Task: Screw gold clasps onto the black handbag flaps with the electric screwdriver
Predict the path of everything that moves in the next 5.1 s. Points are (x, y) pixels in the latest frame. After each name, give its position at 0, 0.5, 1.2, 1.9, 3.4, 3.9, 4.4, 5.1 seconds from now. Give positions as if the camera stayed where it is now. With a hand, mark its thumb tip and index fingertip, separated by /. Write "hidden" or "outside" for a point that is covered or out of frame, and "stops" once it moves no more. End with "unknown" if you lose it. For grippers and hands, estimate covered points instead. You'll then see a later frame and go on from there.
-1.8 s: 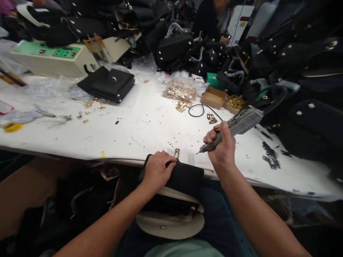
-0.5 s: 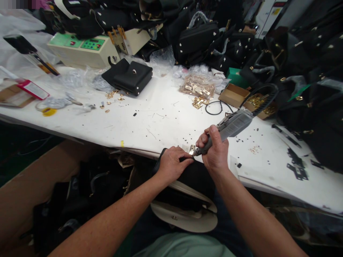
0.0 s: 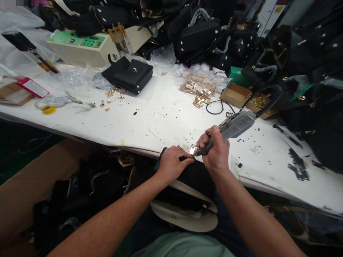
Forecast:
gray electric screwdriver: (229, 130) (231, 128) (219, 126) (202, 127) (199, 137) stops
black handbag with gold clasp: (185, 191) (185, 191) (185, 192) (185, 192) (310, 230) hidden hidden hidden
large cardboard box: (67, 193) (67, 193) (67, 193) (67, 193) hidden hidden outside outside
right hand: (215, 127)/(209, 135) (216, 123)/(211, 132) (200, 127)/(199, 135) (184, 135)/(187, 140) outside/(325, 237) unknown

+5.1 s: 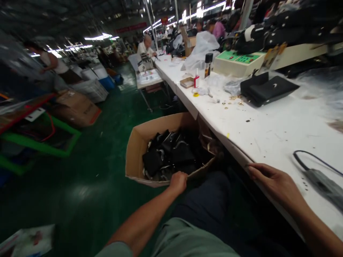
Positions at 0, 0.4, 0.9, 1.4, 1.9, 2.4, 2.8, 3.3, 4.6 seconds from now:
large cardboard box: (169, 151) (169, 141) (171, 135) stops
black handbag: (182, 153) (182, 153) (186, 158) (181, 156) (176, 155) (246, 111) (336, 55) (332, 110) (332, 110)
left hand: (188, 180)/(187, 180) (195, 170)/(193, 173) (183, 145)/(178, 140) unknown
right hand: (249, 168)/(249, 168) (238, 137)/(240, 137) unknown

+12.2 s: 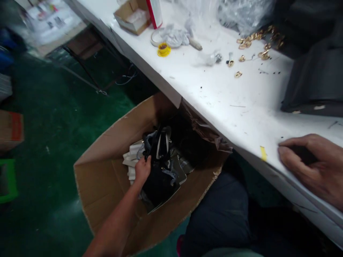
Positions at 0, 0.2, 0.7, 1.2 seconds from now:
black handbag: (160, 168) (165, 168) (331, 146) hidden
left hand: (150, 158)/(149, 164) (153, 168)/(154, 176) unknown
right hand: (284, 151)/(282, 149) (286, 153)/(282, 149) (310, 157)/(299, 154) (320, 155)/(306, 151)

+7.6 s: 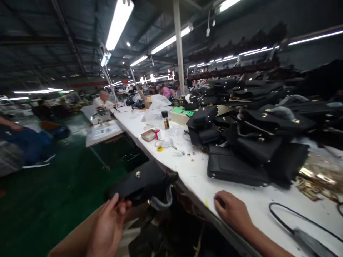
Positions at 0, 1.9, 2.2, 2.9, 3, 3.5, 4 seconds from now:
black handbag: (142, 184) hidden hidden outside stops
olive and cream bag flap with handle: hidden (132, 221) (149, 207) outside outside outside outside
left hand: (119, 195)/(117, 204) (133, 226)/(131, 226) (130, 213)/(125, 211) outside outside outside outside

